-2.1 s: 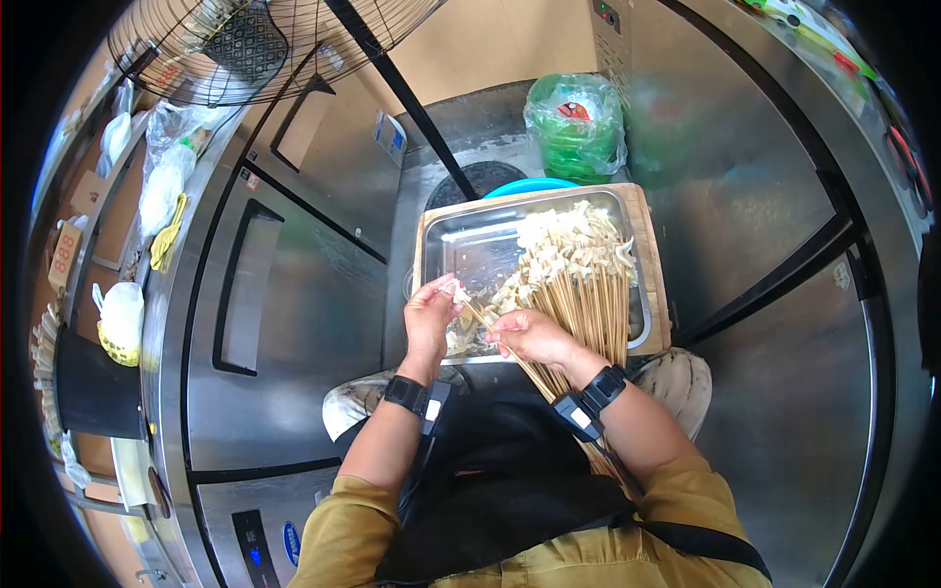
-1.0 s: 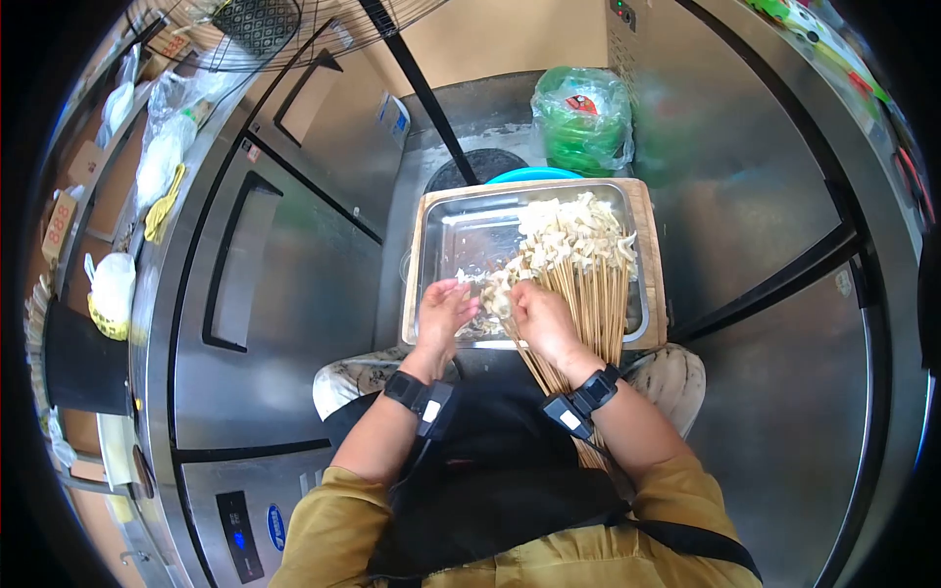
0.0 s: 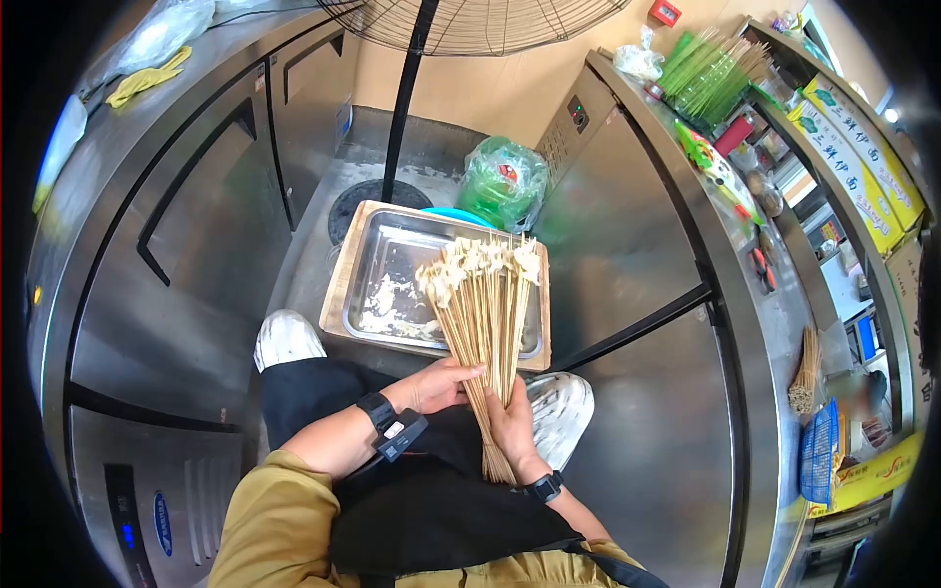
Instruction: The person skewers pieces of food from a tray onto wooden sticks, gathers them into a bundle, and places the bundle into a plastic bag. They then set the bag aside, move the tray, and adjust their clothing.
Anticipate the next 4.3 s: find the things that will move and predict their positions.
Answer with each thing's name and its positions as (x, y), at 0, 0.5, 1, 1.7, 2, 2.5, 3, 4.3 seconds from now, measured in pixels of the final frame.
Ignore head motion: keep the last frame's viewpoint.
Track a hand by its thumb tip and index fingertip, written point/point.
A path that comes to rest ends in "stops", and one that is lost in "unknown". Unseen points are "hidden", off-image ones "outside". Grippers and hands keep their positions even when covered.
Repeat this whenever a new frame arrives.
bundle of wooden food skewers: (485, 335) (440, 318) (438, 273) (421, 300) (425, 288) (471, 283) (473, 314) (423, 300)
left hand: (481, 368)/(493, 362) (458, 329)/(462, 330) (454, 330)/(454, 312) (425, 303)/(444, 298) (462, 326)/(461, 315) (443, 288)/(435, 251) (381, 195)/(419, 190) (447, 333)/(451, 329)
right hand: (490, 389)/(502, 372) (468, 410)/(466, 373) (427, 392)/(429, 364) (435, 403)/(434, 367) (425, 398)/(427, 384) (452, 381)/(457, 363) (469, 427)/(464, 409) (423, 395)/(430, 374)

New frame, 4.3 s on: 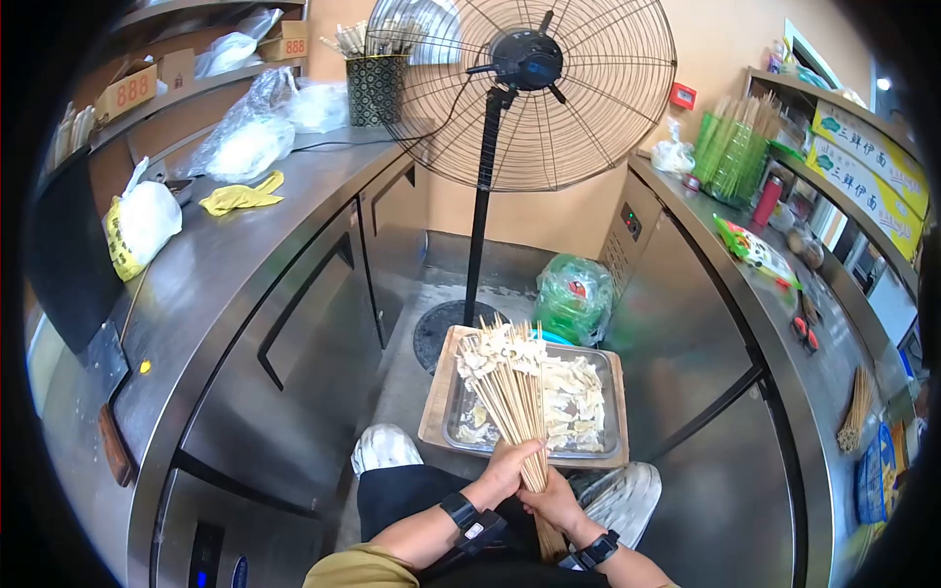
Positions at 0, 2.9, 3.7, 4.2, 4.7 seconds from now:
bundle of wooden food skewers: (516, 415) (563, 461) stops
clear plastic bag: (247, 147) (228, 125) (469, 405) (455, 395) (446, 404)
left hand: (540, 441)/(543, 438) (214, 68)/(190, 62) (370, 298)/(367, 286) (468, 433)/(449, 384) (322, 391)/(335, 374)
right hand: (519, 492)/(524, 475) (572, 466)/(571, 468) (614, 381)/(616, 370) (562, 361)/(557, 346) (576, 361)/(564, 338)

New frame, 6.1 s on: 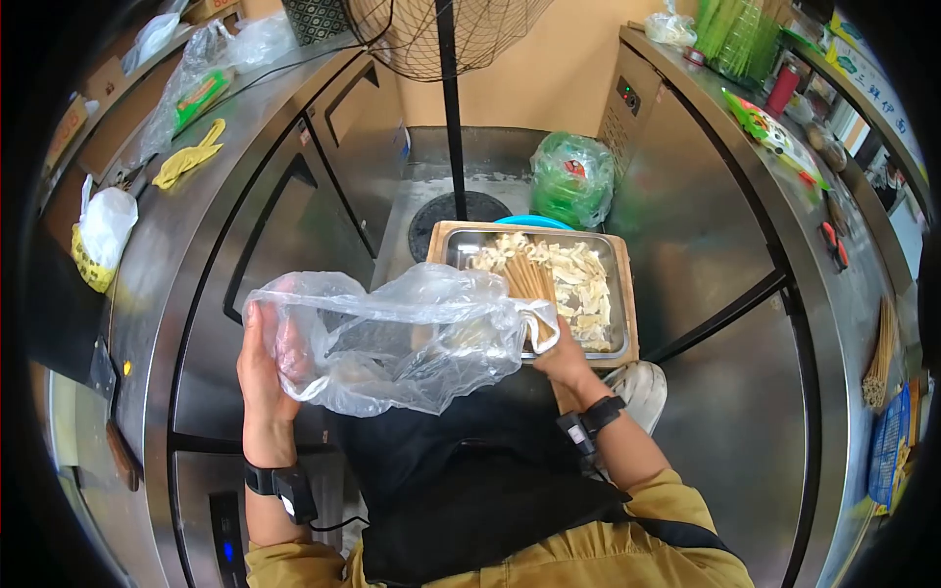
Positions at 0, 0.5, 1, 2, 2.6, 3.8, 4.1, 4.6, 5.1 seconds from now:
bundle of wooden food skewers: (535, 301) (608, 287) (490, 394) (473, 375) (499, 356) (396, 221) (365, 172) (301, 208) (274, 248)
clear plastic bag: (397, 341) (404, 326) (384, 324) (400, 310) (397, 304) (411, 182) (369, 150) (335, 164) (297, 198)
left hand: (254, 305)/(289, 290) (268, 279)/(303, 277) (280, 289)/(313, 291) (340, 349)/(381, 329) (271, 289)/(325, 283) (392, 355)/(390, 308) (290, 351)/(220, 332) (218, 387)/(210, 361) (352, 428)/(378, 393)
right hand: (537, 357)/(556, 309) (598, 365)/(610, 313) (585, 469)/(547, 412) (547, 435)/(519, 377) (565, 447)/(538, 387) (421, 332)/(396, 273) (409, 329)/(382, 272) (357, 352)/(328, 297) (291, 360)/(258, 313)

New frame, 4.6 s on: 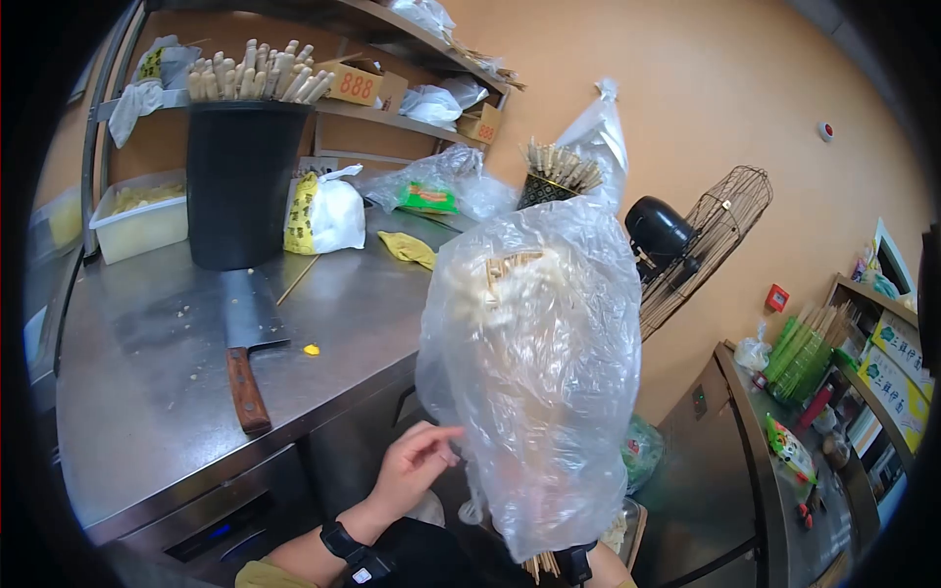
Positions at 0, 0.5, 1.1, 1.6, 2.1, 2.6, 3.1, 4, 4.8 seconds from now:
bundle of wooden food skewers: (529, 390) (491, 397) (478, 383) (424, 256) (434, 266) (422, 275) stops
clear plastic bag: (532, 367) (498, 369) (486, 340) (434, 226) (459, 240) (459, 250) stops
left hand: (449, 456)/(462, 439) (495, 534)/(512, 523) (506, 529)/(511, 513) (444, 410)/(444, 389) (428, 297)/(414, 275) (548, 516)/(559, 505) (513, 458)/(519, 459) (497, 457)/(500, 456) (477, 455)/(480, 454)
right hand: (524, 493)/(535, 455) (484, 472)/(491, 434) (493, 473)/(501, 432) (536, 520)/(521, 497) (541, 558)/(528, 550) (624, 585)/(628, 576) outside/(631, 580) outside outside

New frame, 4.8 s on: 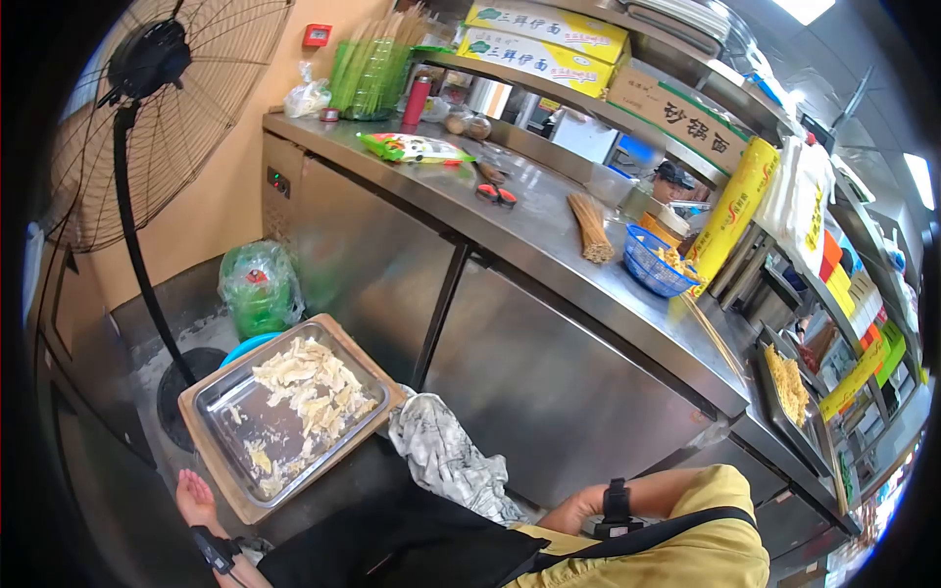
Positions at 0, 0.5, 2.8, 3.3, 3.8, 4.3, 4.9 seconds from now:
left hand: (182, 475)/(181, 468) (173, 476)/(175, 474) outside (199, 565)/(212, 568) (214, 557)/(226, 556) (204, 560)/(215, 566) (207, 550)/(208, 554)
right hand: (524, 533)/(511, 532) (452, 434)/(452, 430) (360, 584)/(363, 585) (410, 388)/(417, 388) (466, 477)/(461, 473) (456, 393)/(457, 383) (459, 403)/(466, 405)

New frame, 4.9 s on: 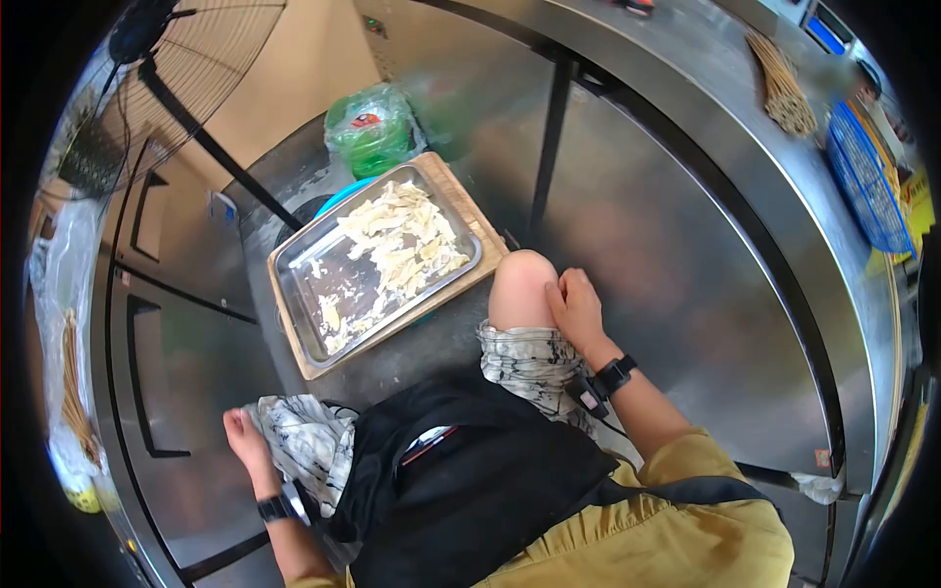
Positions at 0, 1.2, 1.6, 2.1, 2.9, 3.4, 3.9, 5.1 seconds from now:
left hand: (246, 413)/(246, 415) (264, 339)/(269, 332) (250, 335)/(251, 328) (247, 350)/(247, 347) (248, 343)/(249, 340) (249, 340)/(250, 335) (249, 340)/(250, 334) (249, 319)/(251, 314)
right hand: (553, 285)/(564, 289) (513, 256)/(533, 261) (481, 293)/(489, 266) (532, 249)/(538, 251) (510, 327)/(503, 310) (515, 385)/(521, 383) (509, 264)/(517, 263) (496, 242)/(494, 255)

